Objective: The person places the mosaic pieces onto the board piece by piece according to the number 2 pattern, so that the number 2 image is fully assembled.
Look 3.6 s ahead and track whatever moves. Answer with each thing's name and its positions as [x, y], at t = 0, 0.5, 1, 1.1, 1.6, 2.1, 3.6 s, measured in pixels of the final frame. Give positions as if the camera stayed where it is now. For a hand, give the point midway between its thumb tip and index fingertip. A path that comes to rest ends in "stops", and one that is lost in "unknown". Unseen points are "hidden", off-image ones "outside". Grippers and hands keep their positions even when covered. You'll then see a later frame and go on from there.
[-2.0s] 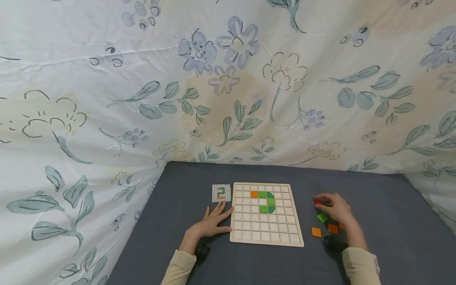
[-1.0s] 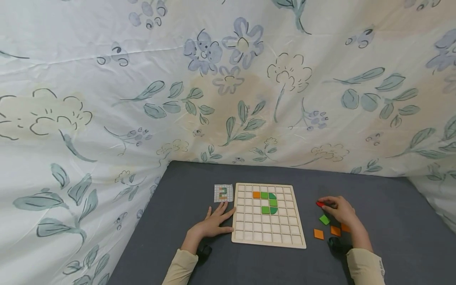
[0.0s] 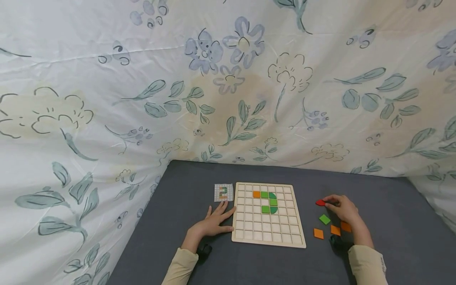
right hand: [327, 204] [326, 203] [326, 205] [326, 205] [325, 208] [324, 206] [316, 205]

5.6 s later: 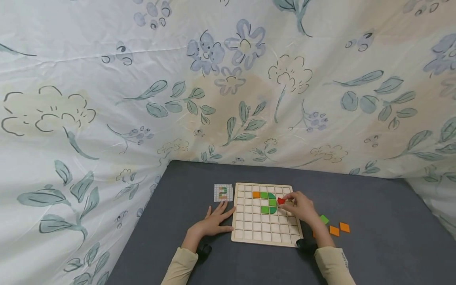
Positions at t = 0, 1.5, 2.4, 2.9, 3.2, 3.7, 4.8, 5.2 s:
red quarter-circle tile: [281, 201] [263, 209] [261, 209] [261, 209] [260, 209] stops
right hand: [283, 205] [267, 213] [266, 209] [264, 209] [263, 210] stops

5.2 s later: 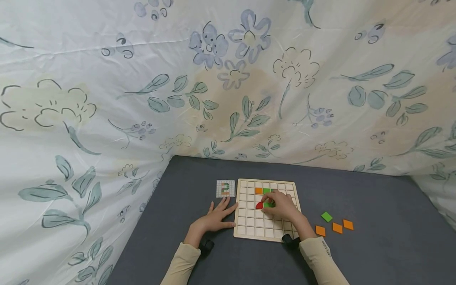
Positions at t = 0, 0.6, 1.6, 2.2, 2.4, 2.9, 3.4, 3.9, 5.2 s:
right hand: [263, 208] [263, 207] [272, 208] [282, 211] [287, 211] [296, 212] [307, 213] [315, 213] [329, 218]

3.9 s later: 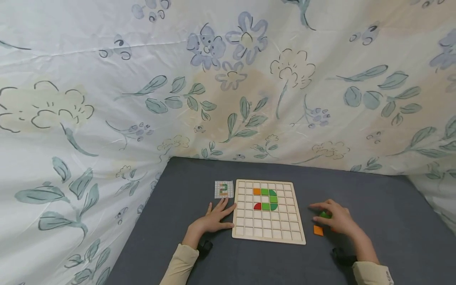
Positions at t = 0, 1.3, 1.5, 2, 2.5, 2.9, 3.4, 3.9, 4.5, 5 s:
green square tile: [324, 215] [324, 215] [325, 215] [324, 212] [319, 210] [310, 210] [296, 209] [282, 208] [268, 209] [262, 211]
right hand: [313, 213] [327, 218] [328, 218] [329, 217] [324, 214] [314, 212] [301, 211] [285, 210] [272, 211] [265, 213]

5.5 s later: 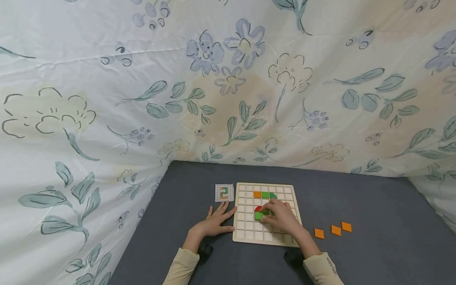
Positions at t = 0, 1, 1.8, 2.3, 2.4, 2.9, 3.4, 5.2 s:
right hand: [262, 218] [262, 219] [264, 219] [269, 216] [272, 215] [284, 217] [294, 220] [322, 236]

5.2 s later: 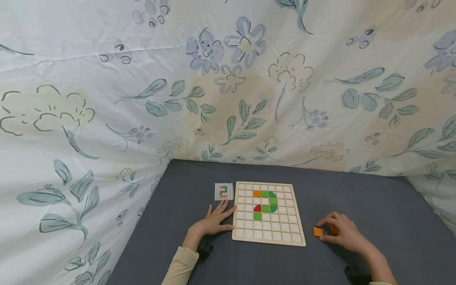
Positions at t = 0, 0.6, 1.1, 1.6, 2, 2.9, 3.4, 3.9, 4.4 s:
orange square tile: [318, 232] [318, 231] [317, 226] [307, 219] [297, 216] [280, 215] [270, 215] [262, 219] [259, 223]
right hand: [321, 235] [323, 235] [322, 229] [312, 222] [302, 220] [284, 217] [274, 217] [266, 222] [263, 226]

